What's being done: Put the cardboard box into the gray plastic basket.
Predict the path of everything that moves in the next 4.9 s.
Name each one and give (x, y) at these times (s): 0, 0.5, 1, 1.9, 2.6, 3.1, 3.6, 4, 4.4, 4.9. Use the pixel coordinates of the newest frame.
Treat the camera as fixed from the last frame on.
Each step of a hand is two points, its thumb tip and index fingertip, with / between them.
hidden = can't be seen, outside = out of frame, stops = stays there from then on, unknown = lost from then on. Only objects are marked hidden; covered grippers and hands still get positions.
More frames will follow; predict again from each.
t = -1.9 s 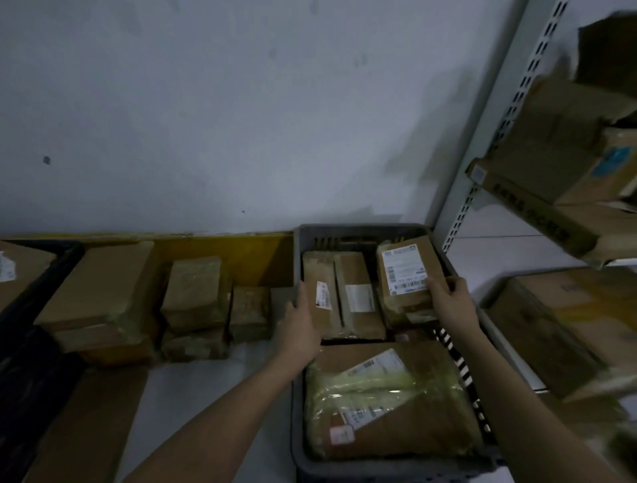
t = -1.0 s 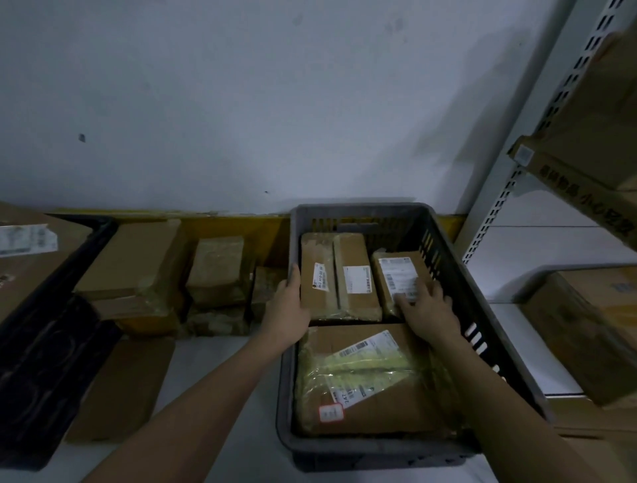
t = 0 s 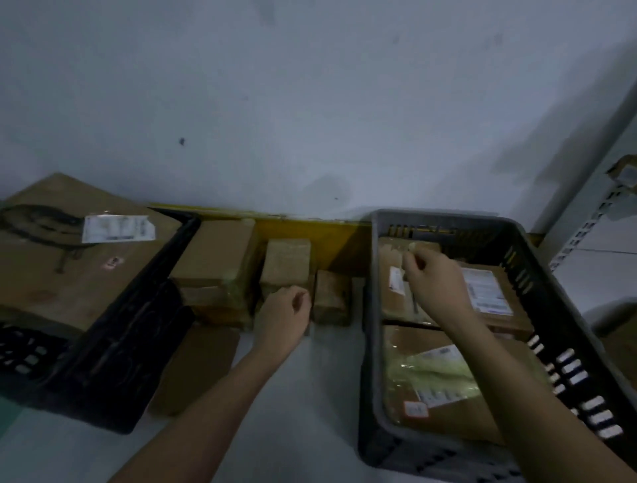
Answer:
flat cardboard box with red stickers: (197, 368) (197, 368) (190, 367) (192, 366) (227, 351) (305, 282) (468, 271) (441, 274) (411, 263) (411, 263)
left hand: (306, 292)/(310, 291) (172, 392)/(169, 372) (163, 400)/(167, 377) (202, 370)/(208, 374) (182, 349)/(212, 350) (291, 332)/(298, 323) (404, 301)/(382, 265) (388, 314)/(376, 261) stops
right hand: (408, 253)/(411, 278) (225, 359)/(225, 371) (202, 406)/(211, 400) (176, 409)/(185, 384) (254, 350)/(260, 335) (342, 284)/(345, 276) (510, 277)/(509, 278) (479, 275)/(476, 278) (426, 273)/(436, 260) (422, 280)/(432, 267)

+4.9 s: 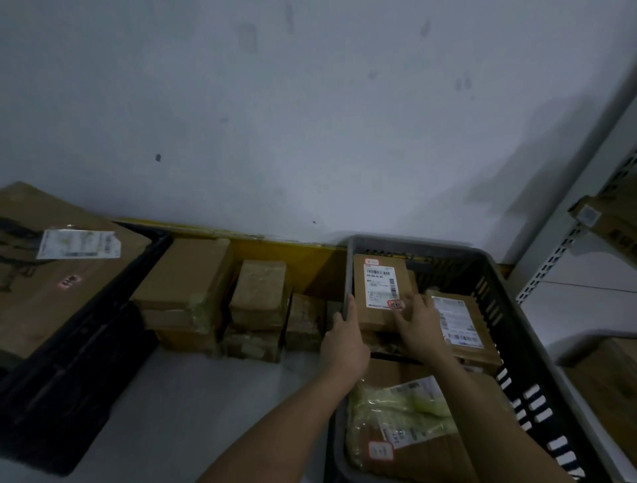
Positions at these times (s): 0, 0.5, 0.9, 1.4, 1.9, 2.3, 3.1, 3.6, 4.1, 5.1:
brown box with torn blue-white label: (184, 282) (184, 282) (184, 282) (183, 280) (168, 279) (189, 282) (208, 296) (225, 286) (251, 279) (466, 293)
left hand: (358, 342)/(348, 290) (276, 319)/(274, 305) (156, 301)/(139, 289) (154, 289)/(145, 289) (134, 283)/(127, 285) (146, 299)/(139, 288) (184, 303)/(199, 293) (180, 306)/(205, 290) (202, 285)/(224, 278) (359, 343)/(346, 293)
right hand: (393, 310)/(404, 295) (352, 272)/(352, 263) (232, 280)/(243, 279) (198, 289)/(213, 295) (185, 291)/(195, 288) (194, 293)/(230, 290) (190, 321)/(189, 290) (255, 301)/(268, 285) (280, 298)/(286, 288) (507, 296)/(508, 307)

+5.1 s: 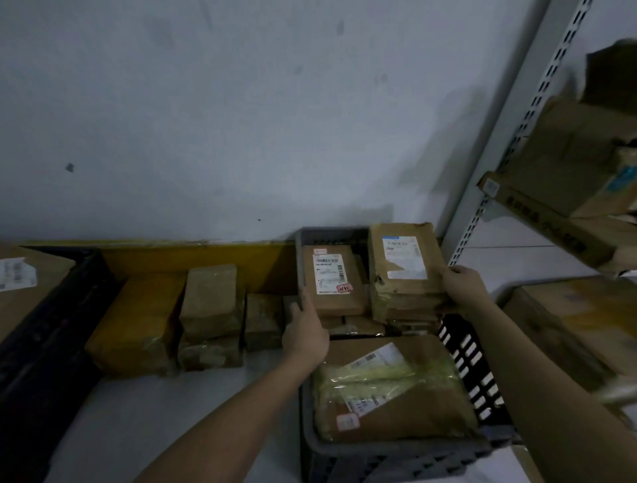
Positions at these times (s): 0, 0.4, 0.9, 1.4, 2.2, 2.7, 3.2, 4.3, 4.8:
taped box with yellowish label: (212, 299) (212, 299) (212, 299) (212, 299) (210, 293) (207, 280) (187, 274) (224, 268) (340, 251)
left hand: (317, 328)/(298, 283) (316, 327)/(297, 281) (325, 327)/(304, 280) (258, 314)/(252, 290) (241, 299)/(202, 280) (207, 288)/(186, 280) (132, 288)/(170, 283) (193, 288)/(198, 275) (273, 286)/(281, 284)
right hand: (438, 263)/(440, 274) (380, 282)/(391, 271) (389, 284)/(394, 263) (290, 262)/(288, 255) (252, 325)/(253, 311) (251, 307)/(253, 299) (234, 275)/(222, 292) (239, 290)/(265, 272) (358, 269)/(361, 274)

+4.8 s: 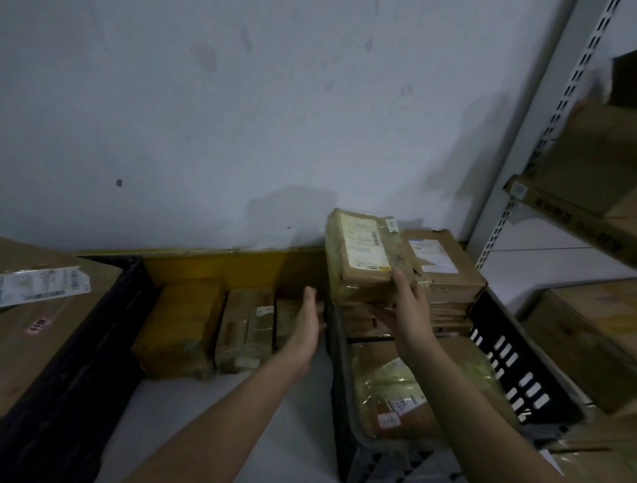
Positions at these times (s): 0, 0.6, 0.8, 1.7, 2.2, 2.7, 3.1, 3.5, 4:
yellow taped box: (180, 328) (180, 328) (180, 328) (180, 328) (181, 323) (186, 307) (206, 298) (224, 299) (250, 287)
left hand: (313, 289)/(317, 287) (356, 347)/(330, 299) (353, 348)/(330, 299) (176, 340)/(156, 340) (153, 343)/(126, 347) (148, 327)/(131, 317) (136, 312)/(131, 315) (173, 307)/(168, 294) (171, 284)/(175, 281)
right hand: (393, 271)/(394, 276) (388, 273)/(400, 280) (377, 274)/(394, 275) (241, 312)/(235, 318) (186, 329)/(196, 328) (199, 313)/(211, 315) (248, 311)/(244, 318) (254, 289)/(250, 294) (286, 296)/(277, 301)

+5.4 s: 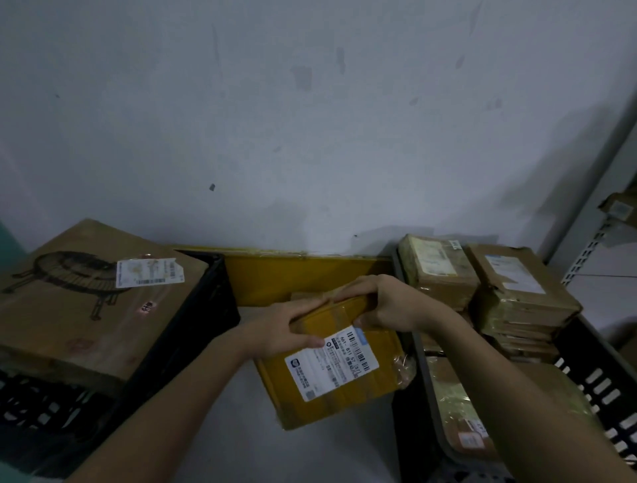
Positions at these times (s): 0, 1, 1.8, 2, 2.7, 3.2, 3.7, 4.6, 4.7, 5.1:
yellow taped box: (333, 359) (398, 258) (509, 367) (492, 363) (495, 357) stops
taped box with red print and label scraps: (317, 340) (317, 340) (317, 340) (317, 340) (317, 340) (317, 340) (309, 324) (273, 249) (267, 241) (269, 225)
left hand: (328, 341)/(330, 292) (323, 248)/(335, 245) (420, 340)/(422, 335) (422, 342)/(428, 341) (367, 329)/(363, 320) (308, 344)/(307, 337) (301, 339)/(298, 338) (260, 263)/(254, 256) (252, 255)/(255, 249) (248, 253)/(262, 245)
right hand: (353, 323)/(328, 298) (423, 272)/(429, 257) (546, 340)/(537, 337) (522, 347)/(527, 340) (499, 273)/(496, 261) (331, 318)/(339, 317) (325, 343)/(325, 344) (298, 275)/(313, 271) (293, 262)/(312, 256) (276, 257)/(305, 229)

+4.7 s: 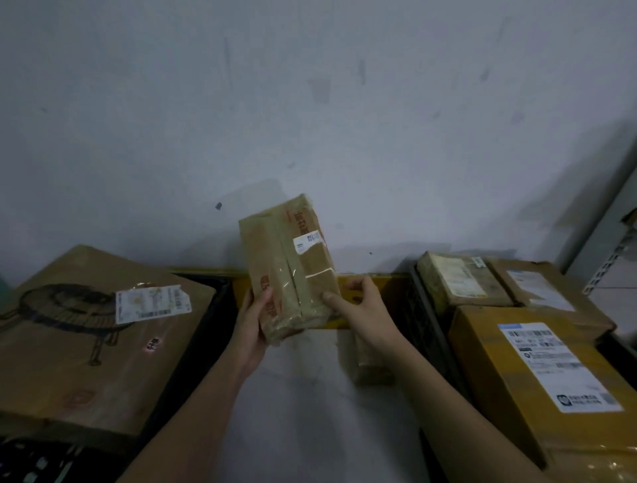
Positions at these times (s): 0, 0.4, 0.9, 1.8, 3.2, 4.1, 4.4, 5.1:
yellow taped box: (547, 383) (547, 383) (547, 383) (512, 388) (488, 371) (545, 399) stops
taped box with red print and label scraps: (289, 268) (293, 252) (378, 254) (633, 270) (621, 387) (623, 355) hidden hidden
small brown taped box: (371, 362) (371, 362) (371, 362) (371, 362) (371, 362) (371, 362) (372, 350) (311, 347)
left hand: (275, 286)/(273, 277) (271, 285)/(283, 272) (356, 285)/(356, 275) (578, 378)/(539, 333) (557, 388)/(537, 351) (336, 360)/(323, 349) (351, 354)/(342, 349) (322, 339)/(318, 328)
right hand: (322, 293)/(339, 284) (312, 293)/(339, 258) (441, 302)/(459, 265) outside outside (369, 356)/(377, 354) (378, 358)/(401, 353) (349, 347)/(346, 353)

